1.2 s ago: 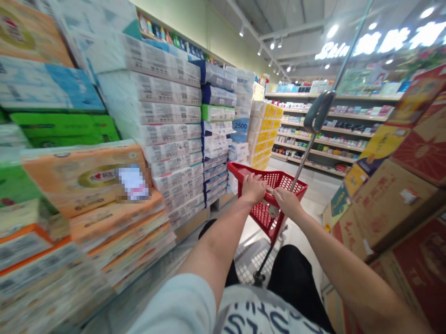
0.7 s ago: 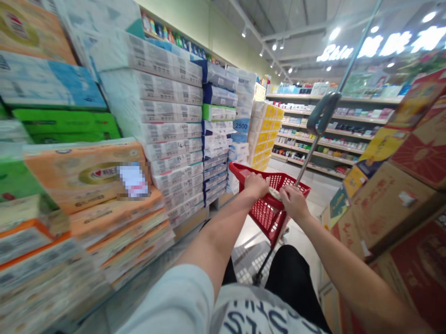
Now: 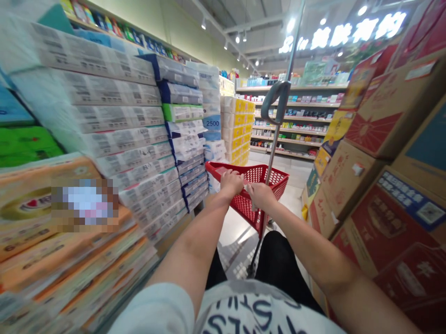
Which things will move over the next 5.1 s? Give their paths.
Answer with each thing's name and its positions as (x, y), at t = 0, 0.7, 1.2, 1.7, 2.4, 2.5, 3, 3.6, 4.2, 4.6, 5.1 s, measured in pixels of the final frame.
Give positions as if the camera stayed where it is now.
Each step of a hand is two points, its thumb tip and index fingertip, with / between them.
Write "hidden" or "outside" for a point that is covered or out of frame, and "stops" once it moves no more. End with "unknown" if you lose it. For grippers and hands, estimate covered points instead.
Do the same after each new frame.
off-white cleaning rag: (249, 188) (249, 191) (250, 192) (252, 191) (254, 190) (255, 192) (253, 190) (254, 190) (254, 190) (251, 188) (263, 187)
left hand: (243, 177)/(242, 179) (242, 178)/(242, 180) (242, 178)/(242, 180) (243, 177)/(243, 180) (244, 177)/(244, 181) (245, 178)/(244, 181) (245, 177)/(244, 180) (245, 178)/(245, 180) (245, 178)/(246, 180) (245, 177)/(246, 179) (261, 195)/(266, 181)
right hand: (248, 185)/(249, 195) (254, 197)/(251, 189) (254, 196)/(251, 190) (254, 196)/(251, 191) (259, 189)/(255, 193) (262, 193)/(257, 190) (256, 195)/(253, 191) unknown

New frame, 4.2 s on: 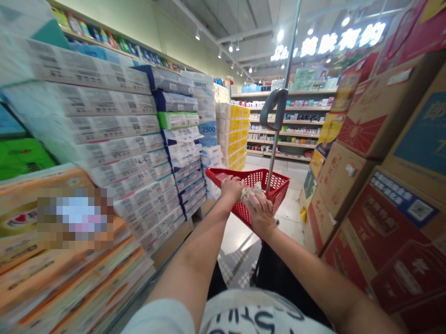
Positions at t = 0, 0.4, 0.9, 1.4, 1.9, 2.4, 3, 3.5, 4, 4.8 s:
off-white cleaning rag: (252, 194) (249, 193) (260, 191) (265, 199) (254, 196) (254, 197) (247, 201) stops
left hand: (242, 182)/(243, 184) (242, 181)/(244, 183) (259, 199)/(263, 185) (259, 197)/(258, 198) (249, 194)/(254, 190) (254, 199)/(251, 196) (249, 198)/(242, 201) (253, 201)/(246, 201) (253, 201)/(247, 197) (252, 205)/(244, 201)
right hand: (250, 210)/(243, 200) (251, 191)/(248, 196) (260, 187)/(254, 185) (265, 200)/(262, 195) (257, 200)/(256, 194) (253, 201)/(251, 195) (246, 203)/(247, 195) (250, 204)/(249, 195) stops

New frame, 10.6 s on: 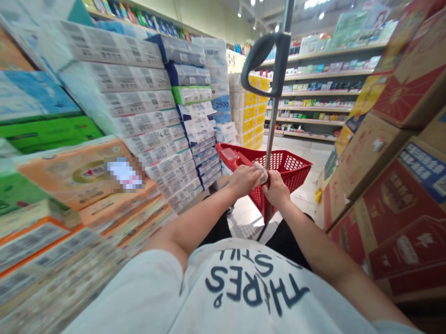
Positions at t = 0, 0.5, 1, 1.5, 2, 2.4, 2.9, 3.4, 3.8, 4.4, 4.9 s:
off-white cleaning rag: (261, 173) (262, 172) (263, 172) (260, 174) (266, 176) (265, 176) (263, 174) (258, 169) (258, 179) (272, 181) (265, 181)
left hand: (261, 177)/(259, 175) (263, 181)/(263, 175) (262, 181)/(261, 178) (258, 181)/(256, 175) (266, 178)/(262, 176) (264, 184)/(259, 179) (259, 184)/(261, 177) (258, 168)/(250, 175) (256, 179)/(253, 174) (265, 182)/(265, 177) (255, 185)/(260, 174)

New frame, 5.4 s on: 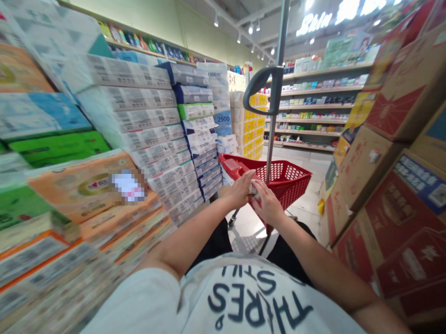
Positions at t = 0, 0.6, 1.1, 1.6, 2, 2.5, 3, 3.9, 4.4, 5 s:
left hand: (251, 194)/(256, 172) (255, 196)/(257, 174) (250, 194)/(256, 175) (250, 194)/(256, 174) (250, 194)/(256, 174) (253, 192)/(256, 174) (253, 193)/(257, 174) (259, 197)/(263, 178) (256, 192)/(261, 181) (257, 192)/(261, 182)
right hand: (255, 198)/(253, 184) (263, 193)/(259, 182) (259, 195)/(254, 180) (259, 194)/(253, 180) (258, 195)/(254, 179) (255, 192)/(252, 178) (258, 194)/(256, 180) (262, 192)/(262, 174) (254, 195)/(255, 195) (258, 190)/(257, 193)

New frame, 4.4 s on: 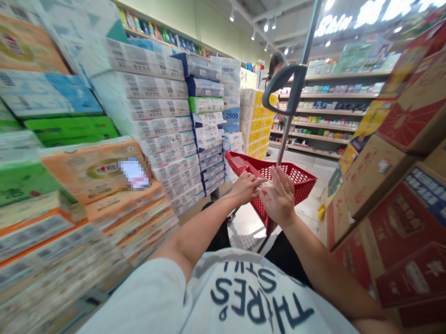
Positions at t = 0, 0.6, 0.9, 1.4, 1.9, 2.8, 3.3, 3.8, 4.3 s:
off-white cleaning rag: (265, 187) (260, 188) (260, 189) (260, 188) (282, 195) (260, 191) (257, 193) (244, 189) (257, 190)
left hand: (260, 191)/(267, 180) (261, 191)/(266, 181) (261, 192)/(267, 181) (261, 192)/(263, 178) (258, 176)/(256, 183) (255, 174)/(246, 181) (250, 176)/(238, 180) stops
right hand: (260, 193)/(261, 193) (264, 189)/(262, 191) (265, 189)/(262, 193) (261, 192)/(259, 179) (284, 184)/(283, 180) (261, 182)/(258, 180) (254, 182)/(251, 183) (250, 187)/(247, 181) (255, 189)/(251, 182)

